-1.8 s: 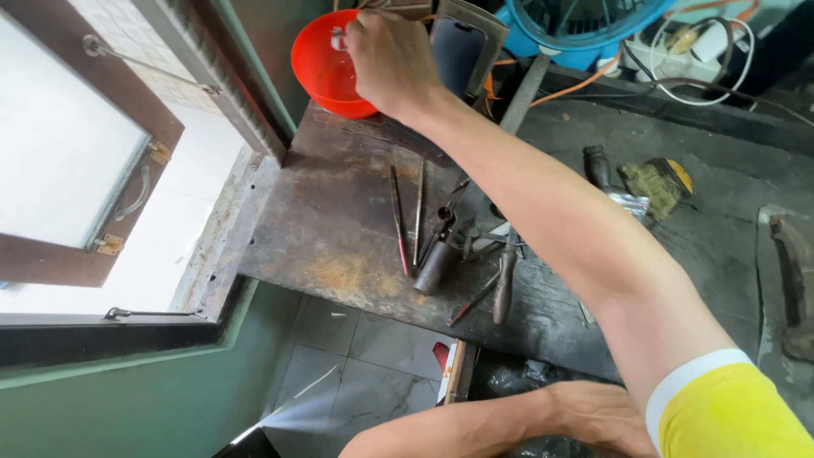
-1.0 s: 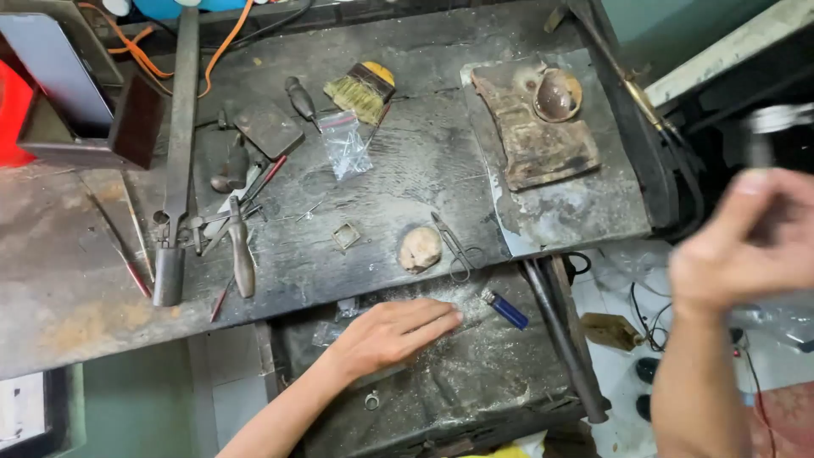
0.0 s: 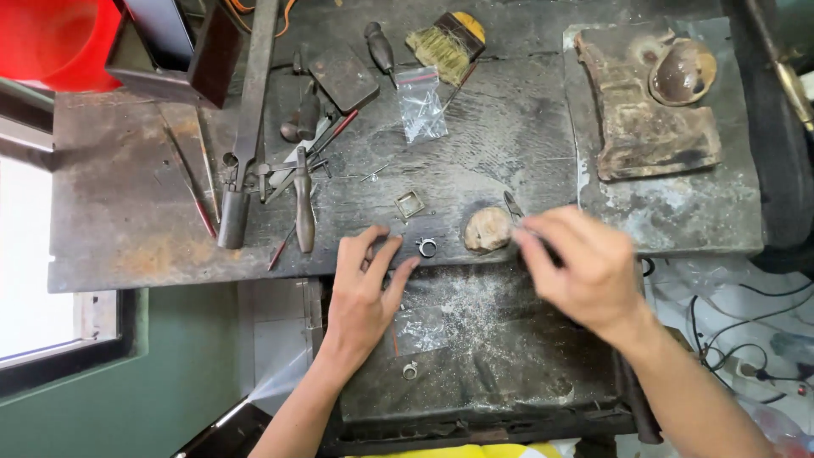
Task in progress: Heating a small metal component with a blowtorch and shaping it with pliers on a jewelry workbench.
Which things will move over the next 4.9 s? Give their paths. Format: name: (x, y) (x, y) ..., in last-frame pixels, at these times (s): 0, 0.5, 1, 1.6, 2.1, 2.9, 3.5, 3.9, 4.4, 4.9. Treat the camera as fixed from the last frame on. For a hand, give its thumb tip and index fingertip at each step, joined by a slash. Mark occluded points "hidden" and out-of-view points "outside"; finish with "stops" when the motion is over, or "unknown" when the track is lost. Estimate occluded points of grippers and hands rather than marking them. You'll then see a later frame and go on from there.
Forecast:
silver ring: (427, 247) (465, 220) (497, 218) (486, 217) (446, 199) (437, 242) (437, 242) (442, 242) (507, 210) (499, 230)
steel tweezers: (555, 206) (542, 176) stops
left hand: (416, 255)/(401, 239) (464, 224)/(461, 214) (502, 221)/(495, 189) (485, 216)/(475, 182) (446, 211)/(446, 179) (502, 347)/(498, 354) (431, 245)/(440, 218) (450, 249)/(451, 231) (511, 219)/(510, 221) (499, 231)/(496, 214)
right hand: (519, 231)/(519, 227) (516, 199)/(517, 190) (507, 214)/(504, 212) (511, 212)/(511, 206) (539, 191)/(545, 185) (499, 351)/(442, 308) (525, 242)/(540, 207) (526, 252)/(536, 213) (522, 235)/(527, 222) (513, 257)/(531, 215)

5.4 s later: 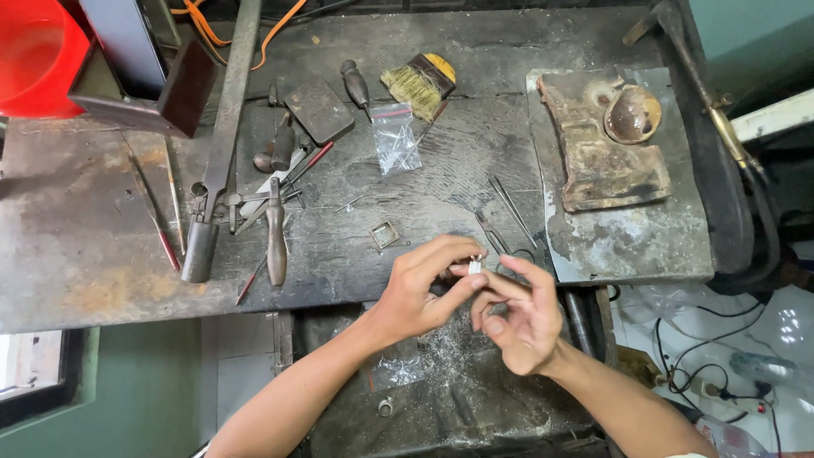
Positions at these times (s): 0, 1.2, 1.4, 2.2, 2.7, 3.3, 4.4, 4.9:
silver ring: (476, 266) (519, 280) (529, 284) (376, 299) (403, 359) (455, 273) (470, 292) (472, 298)
steel tweezers: (513, 211) (513, 211) (513, 211) (510, 205) (477, 97) (493, 94) stops
small dark scissors: (495, 240) (495, 240) (495, 240) (496, 239) (471, 123) (489, 140) stops
left hand: (480, 279)/(478, 259) (490, 212)/(490, 111) (527, 306)/(546, 233) (391, 307)/(407, 287) (417, 362)/(416, 348) (453, 282)/(449, 270) (478, 300)/(478, 282) (475, 303)/(477, 266)
right hand: (489, 316)/(504, 267) (507, 379)/(508, 247) (592, 240)/(616, 157) (506, 256)/(527, 218) (482, 129)/(497, 106) (464, 274)/(455, 258) (484, 319)/(502, 253) (513, 344)/(487, 257)

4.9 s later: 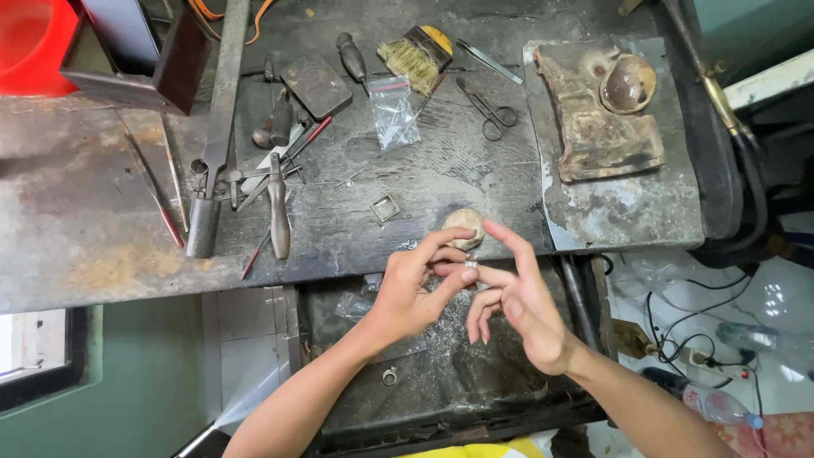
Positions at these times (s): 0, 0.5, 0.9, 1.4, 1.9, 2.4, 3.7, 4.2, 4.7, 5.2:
silver ring: (471, 265) (465, 274) (473, 266) (458, 269) (448, 264) (445, 257) (450, 258) (473, 257) (461, 262) (459, 267)
left hand: (474, 269)/(475, 234) (475, 283)/(467, 239) (462, 279)/(451, 223) (473, 283)/(454, 221) (457, 267)/(440, 218) (441, 255)/(445, 227) (456, 269)/(436, 217) (447, 267)/(436, 234) (459, 270)/(452, 236) (465, 278)/(458, 238)
right hand: (511, 304)/(485, 226) (527, 282)/(476, 224) (539, 286)/(489, 221) (528, 271)/(470, 223) (550, 256)/(494, 212) (496, 268)/(504, 256) (455, 288)/(447, 266) (477, 267)/(457, 264) (465, 273)/(473, 255) (468, 266)/(467, 263)

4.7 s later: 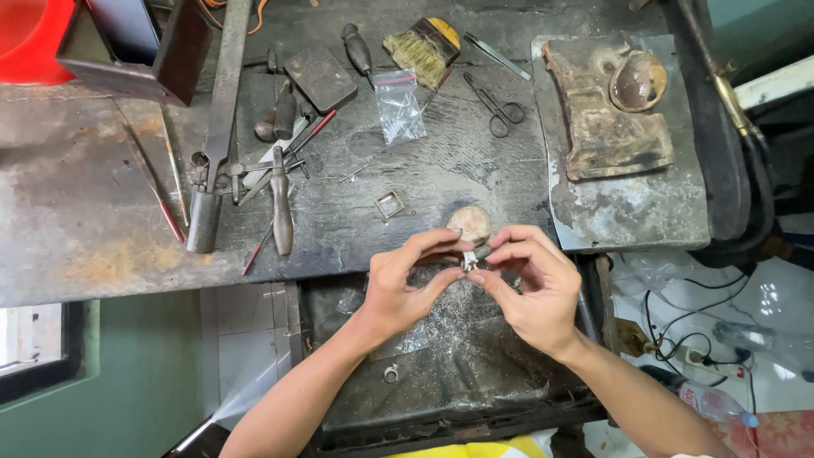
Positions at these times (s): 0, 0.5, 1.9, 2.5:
left hand: (467, 268)/(461, 234) (474, 276)/(468, 236) (466, 264)/(457, 262) (472, 265)/(467, 265)
right hand: (474, 272)/(482, 253) (477, 265)/(477, 261) (563, 245)/(548, 257) (494, 270)/(494, 259)

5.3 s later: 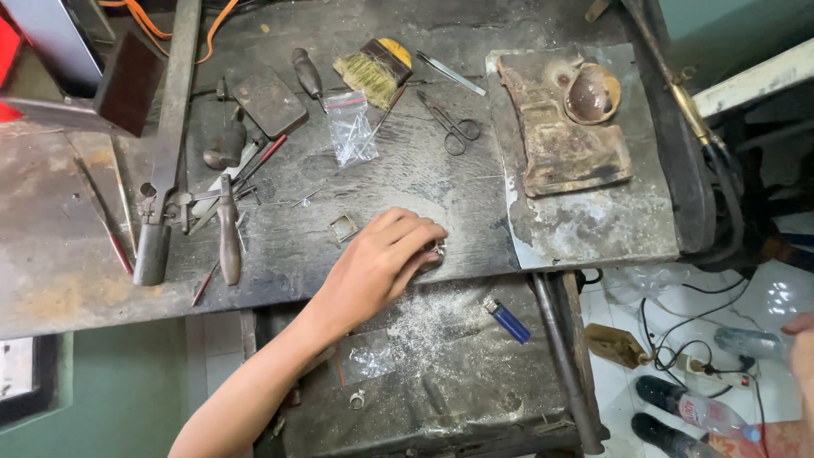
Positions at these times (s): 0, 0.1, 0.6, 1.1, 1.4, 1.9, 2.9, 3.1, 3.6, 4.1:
red-handled pliers: hidden (762, 305) (474, 345) (477, 324) (478, 311) (458, 292) (461, 287) stops
right hand: (787, 318)/(767, 323) (745, 311)/(729, 300) (452, 329)/(457, 368) (433, 392)/(440, 410) (460, 316)/(442, 312) (463, 287)/(440, 300) (459, 273)/(449, 304) (460, 275)/(455, 304) stops

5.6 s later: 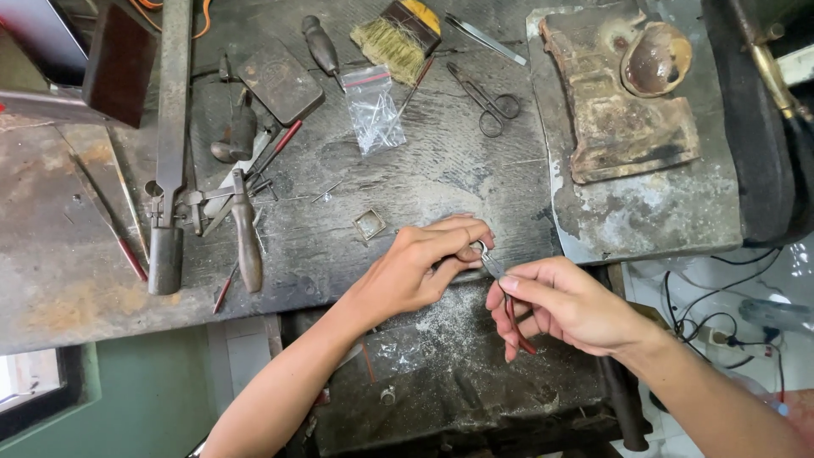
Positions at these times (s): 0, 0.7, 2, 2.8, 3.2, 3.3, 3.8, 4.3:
left hand: (478, 261)/(478, 264) (477, 262)/(478, 258) (482, 265)/(495, 233) (480, 260)/(485, 260) (478, 257)/(488, 260) (478, 257)/(485, 263) stops
right hand: (503, 283)/(492, 317) (513, 289)/(493, 311) (507, 282)/(490, 314) (502, 278)/(504, 316) (503, 277)/(508, 315) (505, 277)/(514, 314) stops

